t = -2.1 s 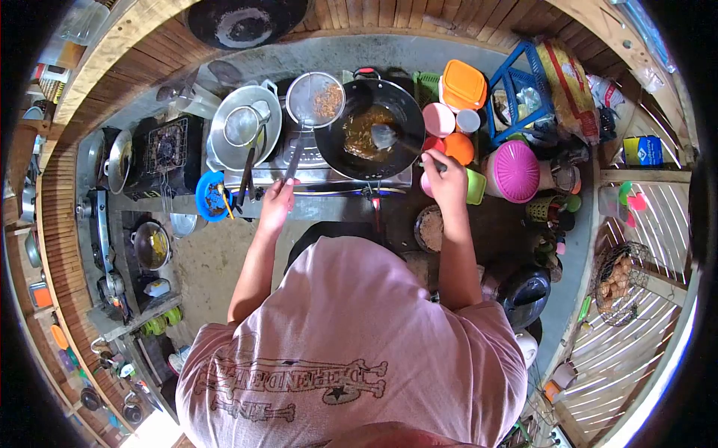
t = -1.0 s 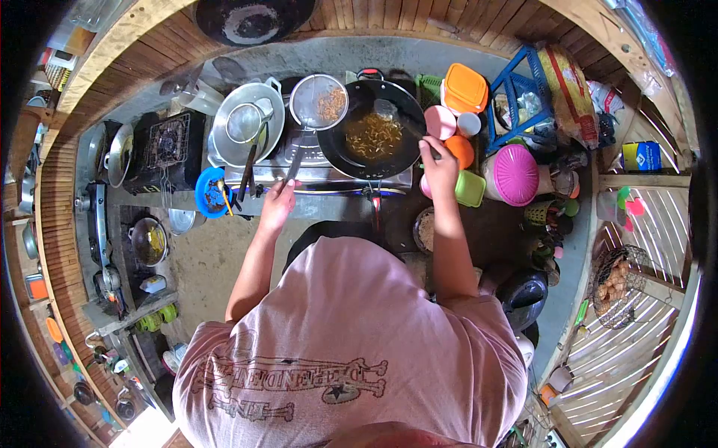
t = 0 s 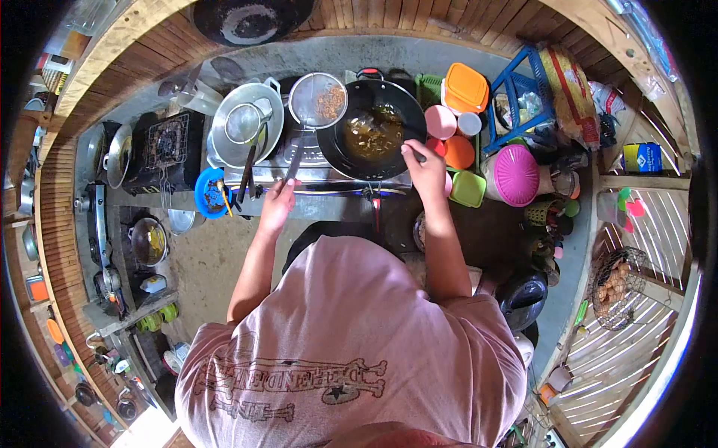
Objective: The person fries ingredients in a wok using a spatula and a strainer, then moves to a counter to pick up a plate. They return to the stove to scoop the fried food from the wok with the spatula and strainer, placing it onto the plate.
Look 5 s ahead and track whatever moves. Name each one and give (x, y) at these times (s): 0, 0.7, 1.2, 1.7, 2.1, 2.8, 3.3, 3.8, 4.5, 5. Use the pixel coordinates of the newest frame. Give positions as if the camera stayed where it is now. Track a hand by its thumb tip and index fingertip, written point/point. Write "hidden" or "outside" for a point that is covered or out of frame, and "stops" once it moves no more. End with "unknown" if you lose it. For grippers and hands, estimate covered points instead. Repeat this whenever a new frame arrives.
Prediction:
metal spatula with dark handle: (376, 131) (379, 125) (407, 133) (380, 153) (399, 122) (409, 135) (372, 147) (401, 124) (419, 136) (413, 133)
right hand: (406, 145)/(410, 141) (403, 146)/(406, 140) (428, 149)/(432, 146) (408, 169)/(411, 163) (416, 147)/(420, 142) (429, 152)/(434, 148) (403, 162)/(406, 156) (425, 144)/(430, 140) (448, 159)/(453, 154) (434, 154)/(441, 150)

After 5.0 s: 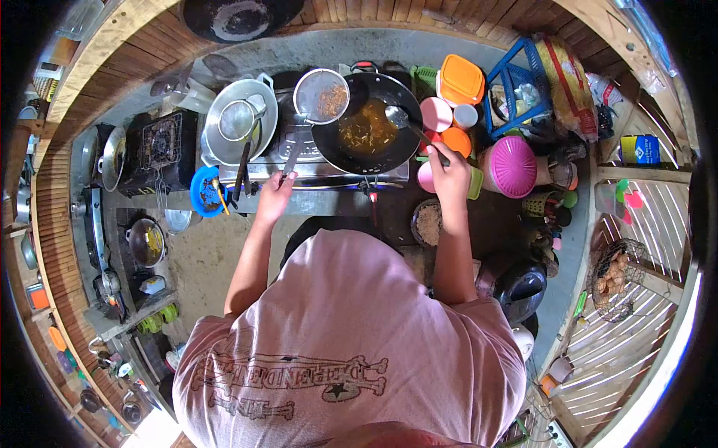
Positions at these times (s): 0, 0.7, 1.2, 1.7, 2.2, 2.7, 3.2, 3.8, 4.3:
metal spatula with dark handle: (409, 125) (402, 118) (396, 120) (396, 119) (395, 119) (401, 116) (403, 113) (397, 116) (402, 111)

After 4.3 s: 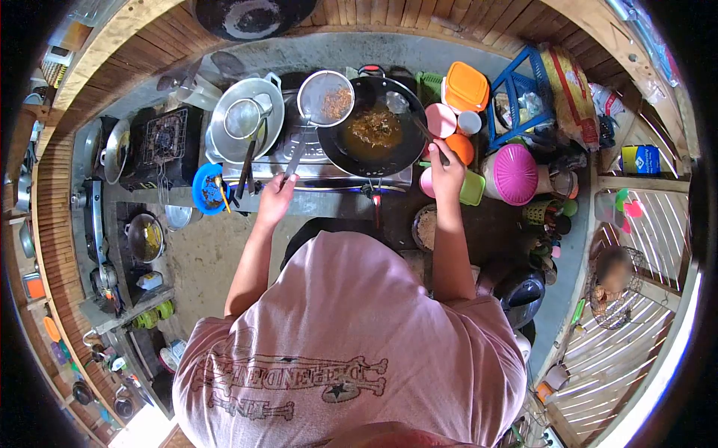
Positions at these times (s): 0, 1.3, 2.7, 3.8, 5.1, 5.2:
metal spatula with dark handle: (408, 115) (397, 124) (403, 122) (397, 122) (421, 144) (421, 144)
right hand: (432, 144)/(435, 141) (433, 148)/(435, 144) (429, 146)/(432, 142) (428, 150)/(430, 146) (448, 145)/(455, 145) (443, 145)/(452, 145)

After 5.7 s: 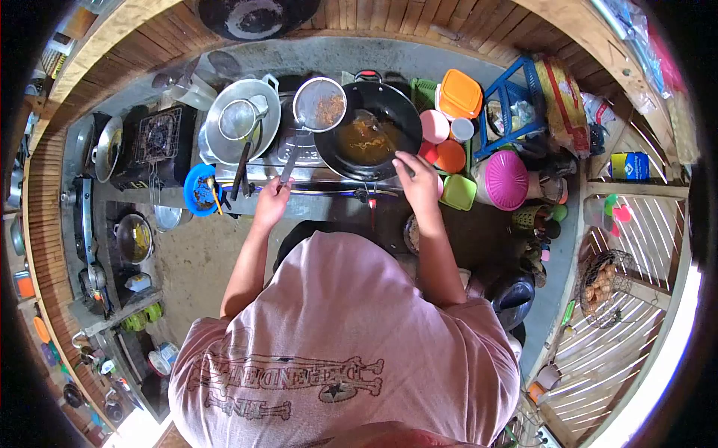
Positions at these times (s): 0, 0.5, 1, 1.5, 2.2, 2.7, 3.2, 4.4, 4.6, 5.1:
metal mesh strainer with flat steel handle: (320, 104) (317, 94) (318, 89) (318, 90) (318, 93) (333, 98) (346, 107) (347, 111) stops
metal spatula with dark handle: (378, 131) (373, 166) (369, 158) (362, 171) (382, 148) (386, 160) (371, 125) (375, 155) (366, 160) (385, 165)
left hand: (288, 181)/(290, 179) (284, 172)/(288, 167) (281, 165)/(285, 163) (276, 160)/(282, 161) (273, 155)/(278, 153) (287, 148)/(287, 148) (302, 149)/(300, 150) stops
right hand: (398, 159)/(401, 152) (400, 198)/(399, 188) (388, 193)/(388, 183) (384, 203)/(384, 193) (409, 178)/(418, 173) (409, 156)/(421, 164) (408, 152)/(410, 155) (408, 160)/(412, 166) (403, 159)/(407, 168) (412, 161)/(419, 168)

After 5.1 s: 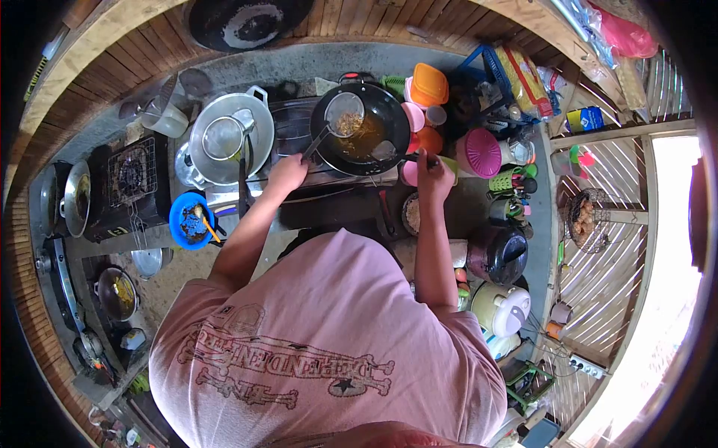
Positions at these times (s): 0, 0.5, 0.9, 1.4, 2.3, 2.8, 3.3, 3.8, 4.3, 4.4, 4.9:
metal mesh strainer with flat steel handle: (344, 115) (341, 111) (341, 110) (340, 107) (345, 109) (345, 112) (346, 113) (348, 113) (351, 113) (353, 110) (347, 98)
metal spatula with dark handle: (397, 155) (396, 145) (395, 132) (395, 127) (384, 121) (386, 121) (384, 124) (393, 137) (403, 112) (407, 117) (404, 147)
left hand: (307, 159)/(301, 158) (308, 159)/(301, 160) (308, 160)/(304, 159) (309, 157)/(303, 157) (314, 156)/(309, 157) (316, 157)/(311, 157) (315, 157)/(310, 158) (317, 156)/(314, 160) (319, 157)/(324, 161) (320, 156)/(324, 161) (307, 154)/(311, 157)
right hand: (422, 147)/(426, 152) (425, 140)/(427, 145) (424, 135)/(424, 139) (424, 129)/(424, 133) (418, 124)/(419, 128) (420, 123)/(422, 127) (425, 125)/(423, 133) (426, 127)/(429, 133) (437, 123)/(442, 123) (441, 126)/(446, 126) (435, 138)/(438, 148)

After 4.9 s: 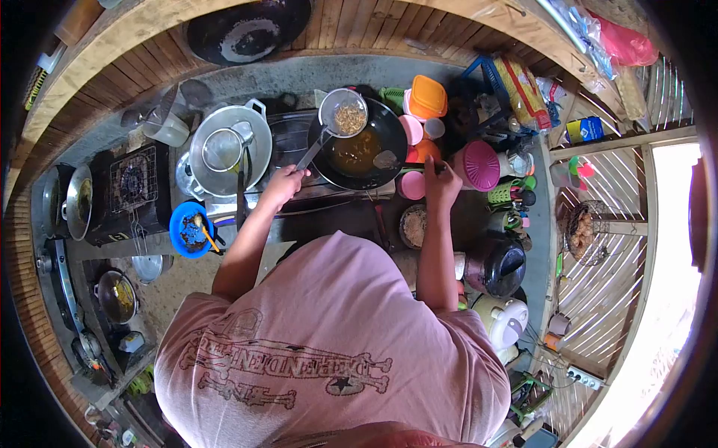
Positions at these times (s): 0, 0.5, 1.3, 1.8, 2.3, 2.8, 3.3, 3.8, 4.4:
metal mesh strainer with flat steel handle: (343, 113) (334, 122) (342, 143) (349, 135) (361, 135) (359, 128) (369, 124) (367, 116) (356, 100)
metal spatula with dark handle: (399, 162) (381, 140) (390, 132) (384, 154) (397, 155) (398, 174) (402, 159) (406, 155) (408, 161)
left hand: (303, 168)/(308, 172) (296, 179)/(301, 181) (298, 194)/(303, 197) (305, 185)/(311, 188) (309, 185)/(316, 188) (307, 183)/(313, 186) (310, 179)/(312, 181) (308, 175)/(310, 177) (302, 168)/(307, 169)
right hand: (430, 154)/(433, 164) (411, 147)/(410, 153) (436, 154)/(434, 154) (407, 195)/(413, 185) (420, 203)/(427, 196) (428, 208)/(426, 205) (427, 187)/(427, 186) (426, 182)/(430, 181) (428, 178)/(432, 178)

